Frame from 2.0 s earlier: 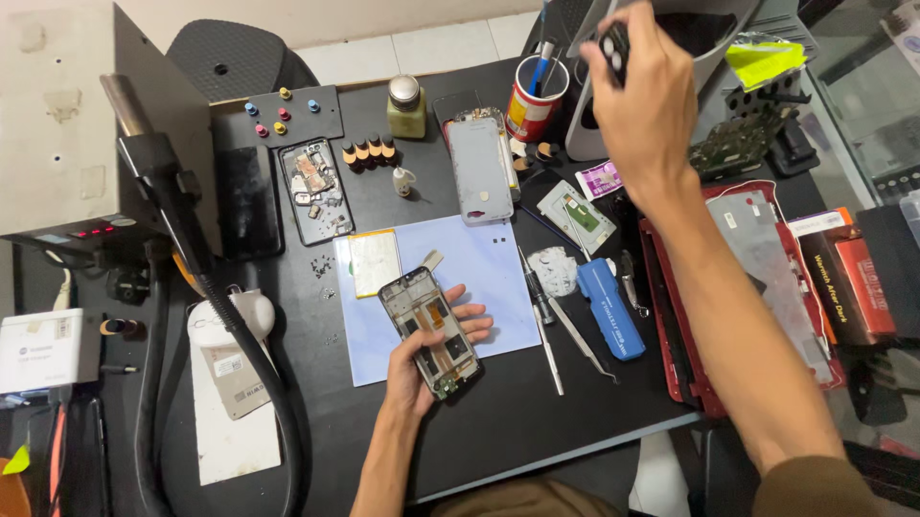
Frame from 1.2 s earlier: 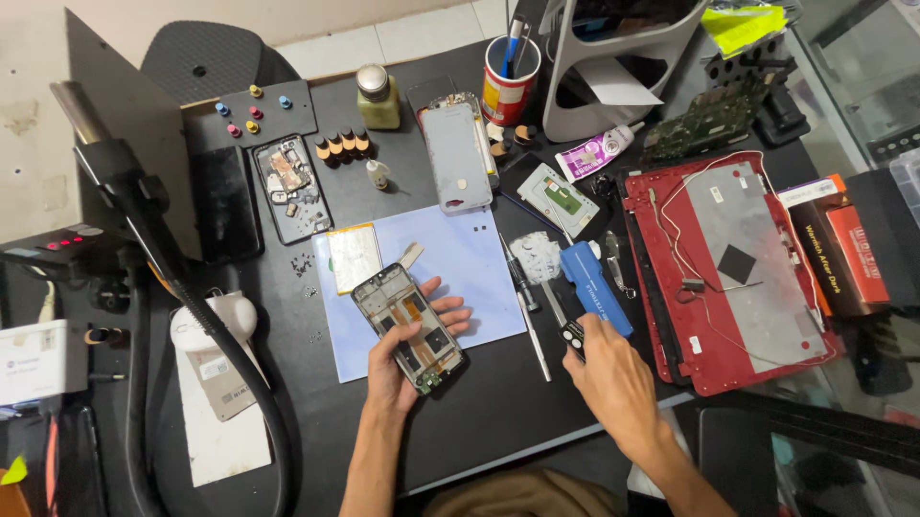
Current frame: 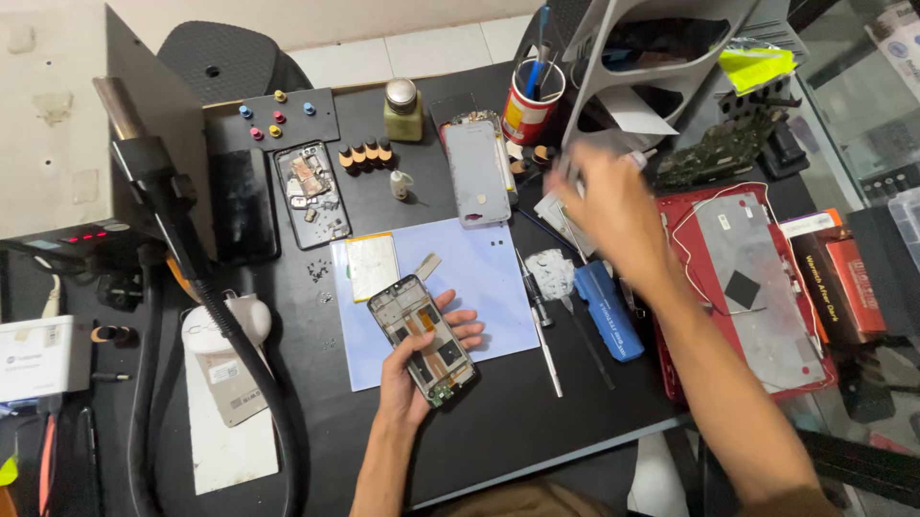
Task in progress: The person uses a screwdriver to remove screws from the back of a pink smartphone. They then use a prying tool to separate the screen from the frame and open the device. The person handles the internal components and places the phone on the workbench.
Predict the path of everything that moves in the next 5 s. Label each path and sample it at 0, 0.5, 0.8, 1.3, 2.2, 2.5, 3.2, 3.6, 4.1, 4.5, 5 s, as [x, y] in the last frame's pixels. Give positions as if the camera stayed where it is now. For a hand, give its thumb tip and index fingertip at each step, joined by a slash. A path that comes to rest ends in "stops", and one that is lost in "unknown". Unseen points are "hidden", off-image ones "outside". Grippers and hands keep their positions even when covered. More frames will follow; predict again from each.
flat black prying tool: hidden hidden hidden hidden [602, 201] [589, 62] [551, 343] [605, 213] [556, 87] [612, 200] [599, 335]
thin black spudger: [588, 343] [571, 276] [652, 92] hidden hidden hidden hidden hidden hidden hidden hidden
small black and silver screwdriver: [533, 294] [533, 294] [533, 294] [533, 294] [583, 187] [572, 50] hidden hidden hidden hidden hidden
slim silver craft knife: [548, 356] [548, 356] [548, 356] [548, 356] [548, 356] [548, 356] [549, 360] [589, 204] hidden hidden hidden
right hand: [554, 180]/[573, 175] [569, 298]/[568, 249] [612, 65]/[648, 35] [539, 153]/[549, 128] [570, 197]/[579, 195] [556, 54]/[571, 58] [537, 364]/[559, 341] [585, 208]/[596, 203] [533, 78]/[547, 70] [578, 207]/[597, 193] [577, 336]/[603, 309]

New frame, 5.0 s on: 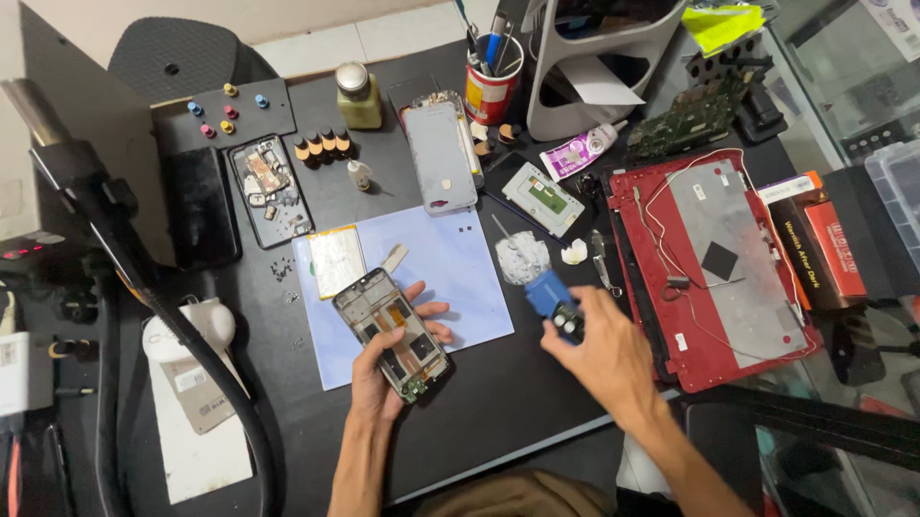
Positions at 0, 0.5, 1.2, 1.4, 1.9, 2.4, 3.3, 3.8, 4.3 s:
disassembled smartphone with black screen: [391, 335] [363, 361] [372, 392] [378, 399] [382, 395] [393, 405] [416, 488] [417, 479] [408, 417]
flat black prying tool: [569, 323] [578, 317] [479, 368] [469, 361] [511, 369] [557, 345] [595, 413] [587, 406] [544, 397]
blue plastic case: [563, 313] [568, 310] [551, 347] stops
left hand: [402, 333]/[421, 287] [313, 338]/[392, 301] [418, 384]/[350, 366] [419, 386]/[348, 375] [397, 387]/[361, 367] [383, 355]/[395, 306] [413, 440]/[453, 386] [416, 431]/[448, 381] [429, 396]/[438, 359]
right hand: [547, 325]/[572, 296] [544, 320]/[586, 285] [466, 385]/[473, 370] [463, 384]/[476, 372] [467, 370]/[464, 357] [478, 351]/[483, 331] [500, 405]/[516, 387] [493, 399]/[506, 382] [467, 374]/[478, 364]

